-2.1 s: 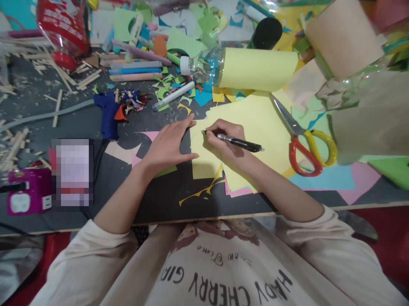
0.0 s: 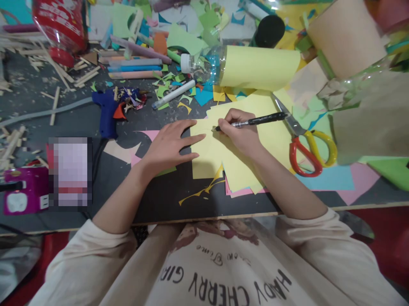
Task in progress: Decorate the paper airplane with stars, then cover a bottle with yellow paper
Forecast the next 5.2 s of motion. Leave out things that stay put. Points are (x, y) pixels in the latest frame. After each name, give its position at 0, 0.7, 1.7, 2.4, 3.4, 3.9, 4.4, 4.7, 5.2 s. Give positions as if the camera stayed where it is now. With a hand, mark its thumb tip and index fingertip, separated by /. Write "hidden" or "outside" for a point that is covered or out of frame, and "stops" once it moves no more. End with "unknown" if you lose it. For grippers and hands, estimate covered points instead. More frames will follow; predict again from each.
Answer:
black pen: (251, 122) (256, 113) (259, 113) (256, 111) (255, 126) (247, 121) (235, 135) (240, 132) (256, 125)
folded yellow paper piece: (206, 150) (207, 150) (206, 150) (206, 149) (206, 148) (206, 148) (207, 149) (207, 149) (206, 137)
left hand: (198, 153)/(203, 137) (198, 152)/(203, 137) (199, 154)/(198, 126) (199, 154)/(197, 126) (200, 154)/(198, 126) (199, 153)/(198, 125) (198, 152)/(199, 130) (199, 152)/(199, 128) (152, 106)/(170, 110)
right hand: (216, 122)/(226, 131) (224, 121)/(234, 129) (224, 122)/(235, 129) (225, 123)/(237, 129) (227, 106)/(221, 109) (218, 115)/(217, 102) (215, 117)/(211, 113) (211, 125)/(214, 105) (227, 116)/(241, 93)

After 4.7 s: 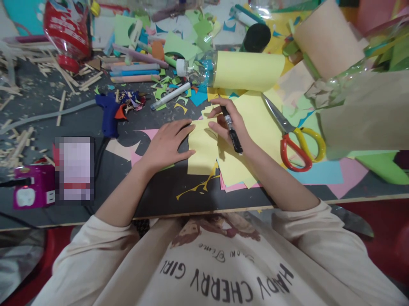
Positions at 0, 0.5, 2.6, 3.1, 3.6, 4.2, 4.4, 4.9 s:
black pen: (231, 129) (242, 121) (234, 145) stops
scissors with red and yellow handles: (292, 133) (292, 133) (243, 171) (229, 170) (230, 167) (229, 167) stops
folded yellow paper piece: (203, 146) (201, 135) (189, 136) (191, 137) (191, 138) (192, 139) (191, 139) (189, 136)
left hand: (195, 150)/(195, 127) (149, 107)/(167, 111) (187, 136)/(191, 140) (190, 139)/(194, 144) (192, 141)/(195, 146) (193, 142)/(197, 146) (192, 140)/(197, 145) (189, 136)/(190, 142)
right hand: (206, 124)/(208, 106) (219, 115)/(230, 94) (252, 182)/(229, 183) (236, 178)/(223, 184) (235, 174)/(223, 184) unknown

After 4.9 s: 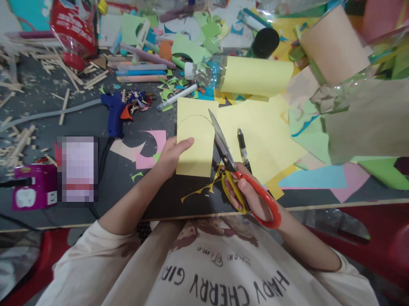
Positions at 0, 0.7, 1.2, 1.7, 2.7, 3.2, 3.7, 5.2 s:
scissors with red and yellow handles: (234, 170) (241, 168) (240, 170) (241, 164) (235, 166) (229, 168) (220, 173) (224, 172)
folded yellow paper piece: (196, 138) (212, 131) (204, 128) (207, 130) (192, 128) (190, 129) (179, 137) (174, 131)
left hand: (197, 138)/(196, 144) (155, 142)/(200, 132) (201, 146)/(194, 135) (201, 151)/(196, 135) (185, 142)/(184, 127) (200, 172)/(200, 160) (201, 159)/(199, 163) (191, 142)/(190, 161)
right hand: (237, 180)/(222, 182) (247, 173)/(230, 178) (250, 181)/(225, 172) (263, 178)/(226, 167) (244, 180)/(220, 167) (234, 180)/(216, 171) (228, 187)/(207, 175) (238, 186)/(209, 168)

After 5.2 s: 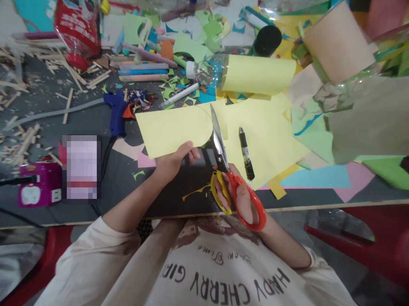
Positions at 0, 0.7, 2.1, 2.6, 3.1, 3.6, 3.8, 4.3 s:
folded yellow paper piece: (175, 130) (173, 122) (170, 124) (170, 120) (171, 125) (172, 123) (174, 122) (178, 122)
left hand: (192, 141)/(192, 159) (191, 138)/(187, 150) (197, 145)/(190, 157) (197, 136)/(187, 146) (199, 141)/(186, 148) (195, 141)/(184, 137) (192, 138)/(181, 134) (191, 137)/(184, 138)
right hand: (240, 184)/(210, 167) (235, 188)/(212, 173) (238, 184)/(211, 173) (237, 186)/(211, 175) (246, 190)/(210, 178) (240, 188)/(210, 174) (237, 189)/(210, 175) (239, 188)/(215, 179)

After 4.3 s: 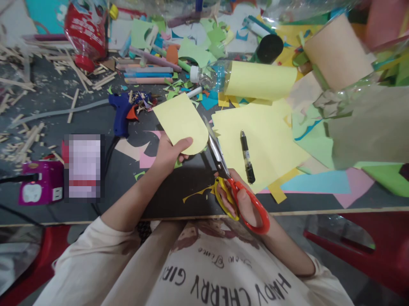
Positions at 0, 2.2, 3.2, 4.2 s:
scissors with red and yellow handles: (226, 174) (300, 145) stops
folded yellow paper piece: (181, 124) (180, 117) (210, 151) (209, 134)
left hand: (193, 139)/(186, 139) (193, 136)/(192, 144) (195, 133)/(179, 130) (197, 136)/(195, 136)

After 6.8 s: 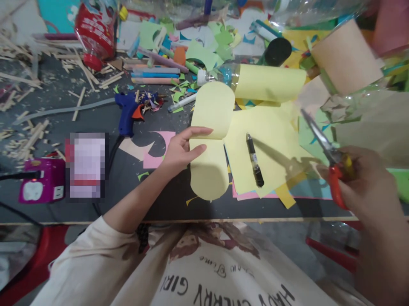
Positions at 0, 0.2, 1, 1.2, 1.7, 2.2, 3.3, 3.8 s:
scissors with red and yellow handles: (334, 158) (323, 159) (264, 161) (264, 161) (265, 162) (264, 163) (258, 164) (257, 165)
folded yellow paper piece: (210, 139) (210, 141) (215, 146) stops
left hand: (208, 147)/(210, 134) (209, 151)/(212, 133) (211, 157)/(218, 138) (212, 157)/(218, 139) (212, 157)/(218, 139) (210, 158)/(220, 141) (214, 160)/(223, 143) (215, 160)/(222, 143)

